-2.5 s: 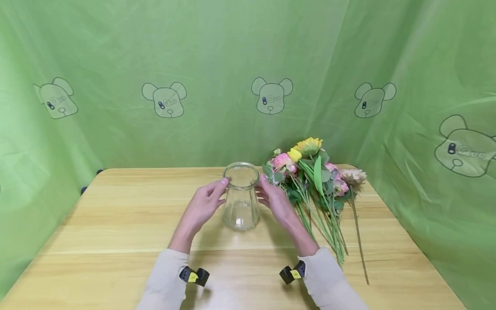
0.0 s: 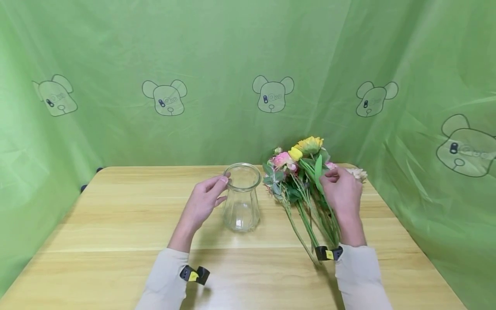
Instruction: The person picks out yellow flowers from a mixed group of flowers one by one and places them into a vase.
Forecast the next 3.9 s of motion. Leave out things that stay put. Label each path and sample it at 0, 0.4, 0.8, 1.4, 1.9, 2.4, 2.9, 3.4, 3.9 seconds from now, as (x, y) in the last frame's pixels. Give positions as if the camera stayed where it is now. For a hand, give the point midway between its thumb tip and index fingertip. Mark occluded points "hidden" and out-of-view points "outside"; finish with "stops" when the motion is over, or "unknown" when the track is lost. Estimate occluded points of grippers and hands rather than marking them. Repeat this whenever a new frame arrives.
yellow tulip: (310, 170) (310, 169) (311, 170) (310, 168) (310, 168) (317, 159) (325, 157) (312, 160) (304, 159)
right hand: (335, 174) (335, 188) (336, 194) (339, 192) (339, 191) (334, 178) (331, 174) (315, 177) (308, 176)

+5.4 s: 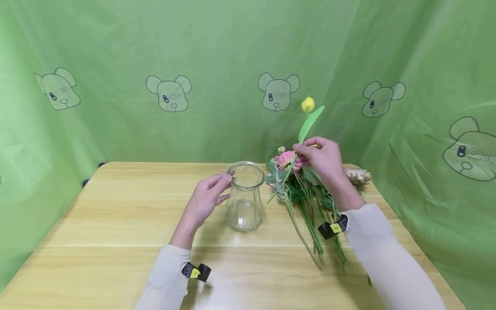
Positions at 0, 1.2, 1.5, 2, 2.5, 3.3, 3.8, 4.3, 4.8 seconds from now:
yellow tulip: (301, 141) (294, 127) (271, 136) (249, 141) (237, 147) (234, 155) stops
right hand: (307, 146) (297, 137) (278, 150) (260, 157) (252, 167) (250, 173) (251, 174) (253, 170) (258, 162)

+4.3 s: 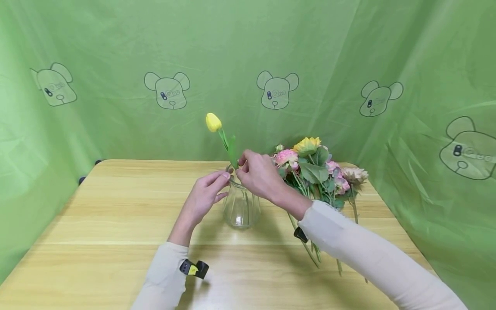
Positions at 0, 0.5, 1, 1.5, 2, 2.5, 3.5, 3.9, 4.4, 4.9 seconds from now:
right hand: (251, 168) (257, 161) (281, 149) (314, 144) (336, 150) (340, 172) (334, 187) (333, 184) (330, 178) (331, 178)

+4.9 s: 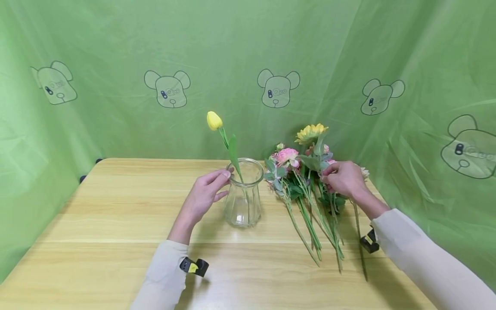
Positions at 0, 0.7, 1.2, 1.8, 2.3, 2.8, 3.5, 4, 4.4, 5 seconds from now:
yellow sunflower: (317, 159) (319, 156) (316, 149) (307, 142) (308, 126) (319, 104) (313, 109) (297, 121) (283, 126) (264, 132)
right hand: (332, 177) (330, 174) (325, 167) (316, 157) (316, 138) (323, 117) (313, 120) (298, 133) (286, 141) (270, 150)

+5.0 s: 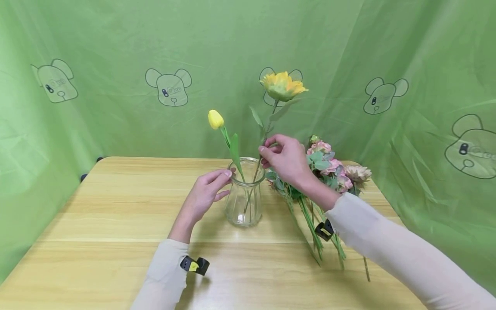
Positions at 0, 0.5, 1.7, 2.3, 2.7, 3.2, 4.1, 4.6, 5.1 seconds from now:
yellow sunflower: (267, 131) (254, 140) (244, 145) stops
right hand: (272, 150) (262, 159) (260, 166) (261, 165) (265, 160) (276, 156) (314, 160) (321, 174) (321, 178)

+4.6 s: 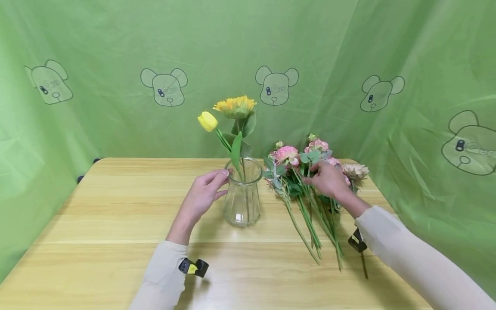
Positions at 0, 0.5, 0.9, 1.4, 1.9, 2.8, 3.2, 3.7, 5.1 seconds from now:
pink peony stem: (305, 171) (305, 171) (305, 171) (305, 171) (305, 172) (306, 166) (323, 157) (341, 165) (341, 173)
right hand: (318, 173) (319, 176) (319, 182) (317, 186) (317, 189) (318, 185) (331, 175) (349, 181) (347, 186)

